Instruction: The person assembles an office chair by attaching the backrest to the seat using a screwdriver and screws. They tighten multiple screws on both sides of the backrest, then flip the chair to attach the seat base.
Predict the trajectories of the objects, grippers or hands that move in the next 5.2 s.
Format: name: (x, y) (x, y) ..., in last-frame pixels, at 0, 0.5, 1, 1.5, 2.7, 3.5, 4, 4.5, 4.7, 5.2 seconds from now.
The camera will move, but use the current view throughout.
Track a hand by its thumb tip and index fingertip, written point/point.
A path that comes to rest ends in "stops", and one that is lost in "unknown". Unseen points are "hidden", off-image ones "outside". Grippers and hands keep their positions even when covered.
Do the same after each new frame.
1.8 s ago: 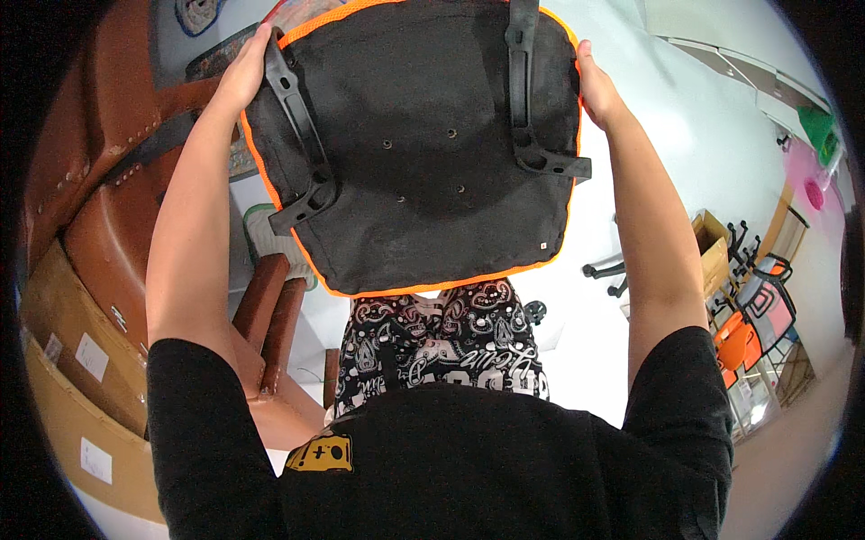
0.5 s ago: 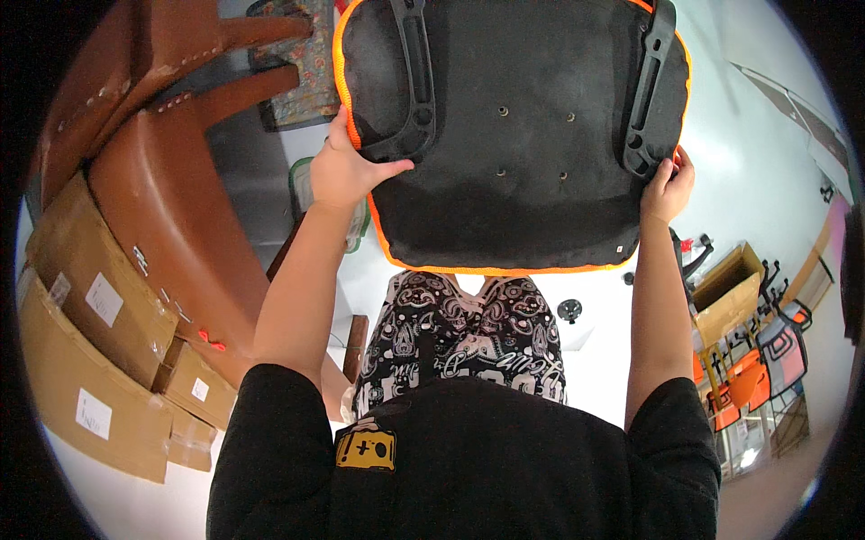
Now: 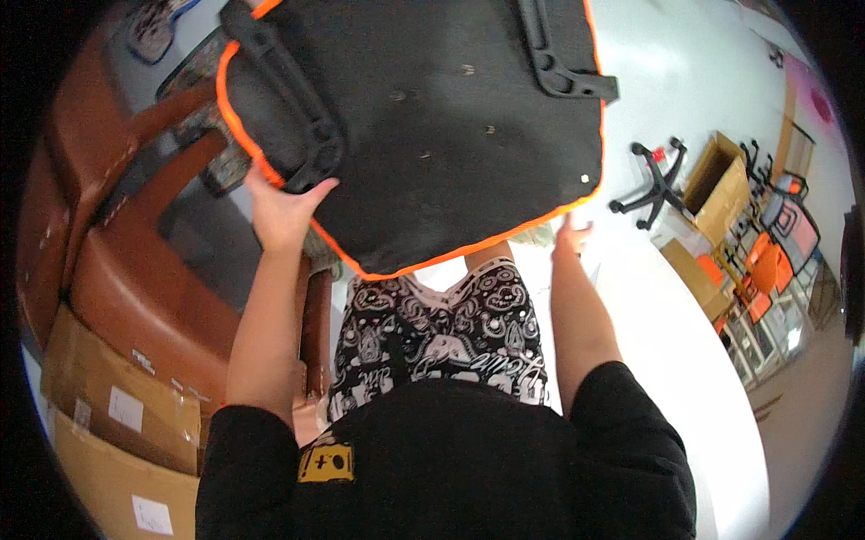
black and orange office chair seat with armrests: (432, 119) (402, 122) (374, 102) (391, 88) (413, 85) (450, 70) (394, 71) (339, 72) (334, 78) (346, 116)
round green patterned cushion: (538, 235) (532, 244) (513, 232) (511, 216) stops
left hand: (330, 180)/(256, 159) (303, 177)/(245, 163) (271, 166)/(216, 152) (283, 169)/(219, 163) (305, 235)/(306, 239) (282, 37)/(220, 39) (296, 164)/(245, 173) (203, 148)/(163, 146) (193, 143)/(157, 147) (190, 87)/(170, 54)
right hand: (566, 210)/(594, 226) (560, 264)/(562, 259) (540, 240)/(543, 234) (547, 66)/(585, 61) (570, 131)/(581, 124) (491, 191)/(492, 199) (514, 133)/(508, 118) (422, 231)/(461, 187) (389, 252)/(423, 203) (307, 325)/(305, 266)

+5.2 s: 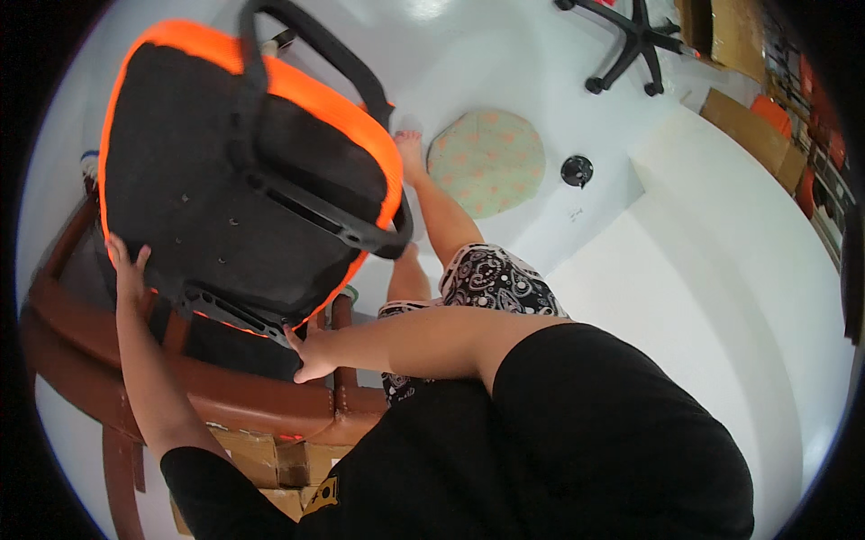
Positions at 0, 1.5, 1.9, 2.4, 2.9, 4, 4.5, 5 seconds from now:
silver hex key: (262, 452) (262, 452) (262, 452) (262, 452) (262, 452) (262, 452) (268, 453) (326, 368)
left hand: (141, 245)/(115, 235) (246, 431)/(245, 430) (228, 430)/(229, 430) (223, 449)/(225, 447) (210, 418)/(210, 415) (322, 408)/(330, 406) (412, 418)/(415, 414) (379, 357)/(376, 347)
right hand: (301, 379)/(288, 327) (404, 154)/(412, 146) (402, 167)/(396, 167) (365, 182)/(378, 169) (615, 384)/(615, 370) (263, 395)/(261, 388) (257, 455)/(255, 456) (326, 377)/(316, 379)

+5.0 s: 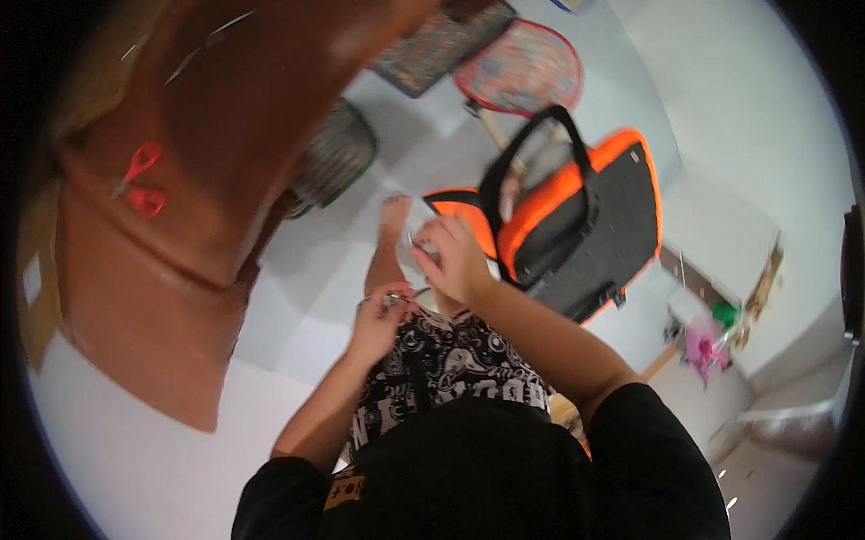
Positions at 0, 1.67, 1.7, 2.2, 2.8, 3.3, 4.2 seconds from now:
black and orange office chair seat with armrests: (584, 227) (584, 227) (584, 227) (584, 227) (584, 227) (539, 257) (536, 280)
silver hex key: (411, 243) (488, 306) (486, 306) (488, 311) (500, 331) (516, 341) (540, 356)
silver screw: hidden (554, 229) (547, 239) (511, 304) (517, 317) (562, 347) (550, 339)
left hand: (405, 297)/(409, 290) (557, 230)/(559, 219) (549, 240)/(552, 230) (492, 294)/(497, 272) (488, 323)/(462, 305) (522, 315)/(499, 280) (524, 302)/(514, 279)
right hand: (415, 248)/(418, 238) (510, 304)/(507, 298) (509, 303)/(504, 298) (518, 297)/(515, 297) (528, 319)/(518, 306) (566, 341)/(553, 338) (555, 332)/(543, 332)

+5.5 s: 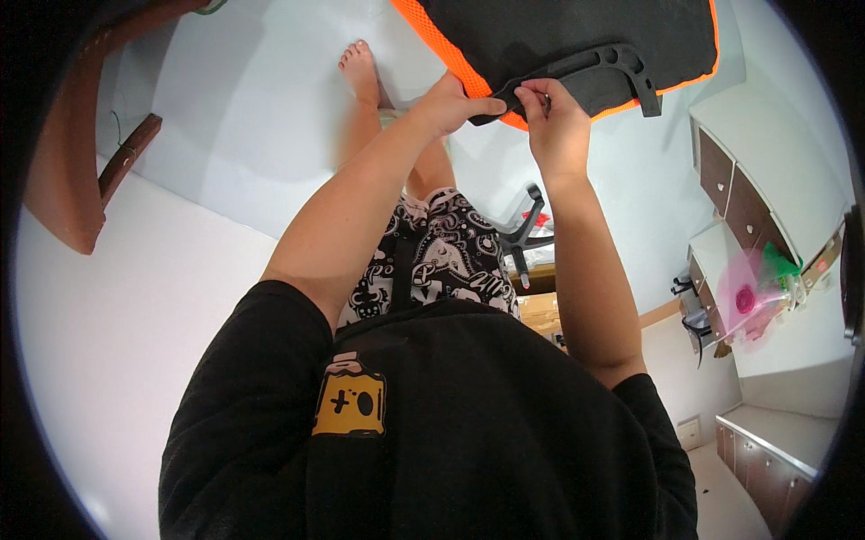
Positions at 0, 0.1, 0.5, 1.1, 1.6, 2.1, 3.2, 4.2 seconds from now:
black and orange office chair seat with armrests: (568, 43) (570, 43) outside (570, 10) (568, 10) (575, 14) (583, 18) (585, 15)
silver screw: (519, 92) (523, 92) (523, 97) (523, 104) (526, 104) (529, 104) (534, 105) (538, 105)
left hand: (504, 112)/(496, 80) (503, 109)/(497, 82) (498, 115)/(484, 91) (500, 117)/(493, 90) (500, 118)/(493, 91) (505, 117)/(491, 102) (501, 117)/(498, 105) (465, 58)/(503, 66)
right hand: (524, 90)/(530, 88) (522, 91)/(532, 92) (511, 97)/(533, 109) (523, 108)/(541, 113) (523, 104)/(542, 114) (551, 117)/(557, 109) (548, 116)/(553, 114) (543, 91)/(555, 88)

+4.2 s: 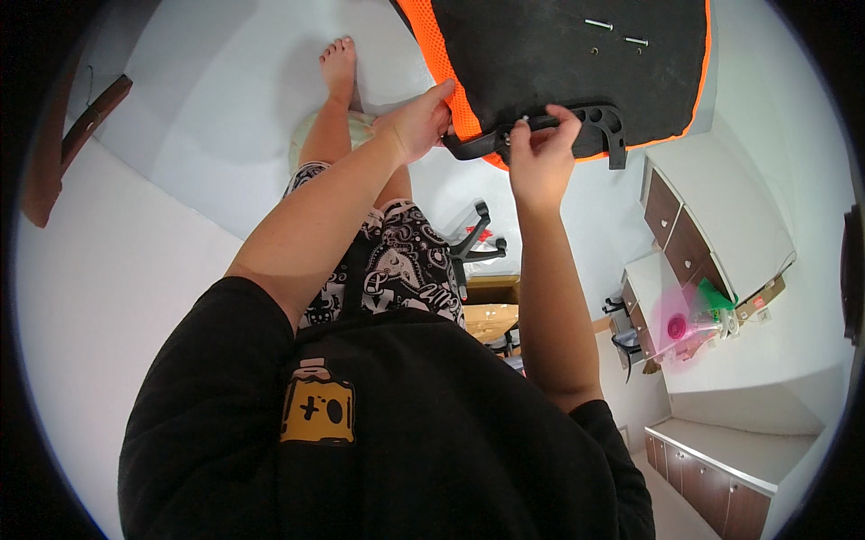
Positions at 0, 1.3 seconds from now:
right hand: (517, 126)/(528, 125) (498, 137)/(511, 134)

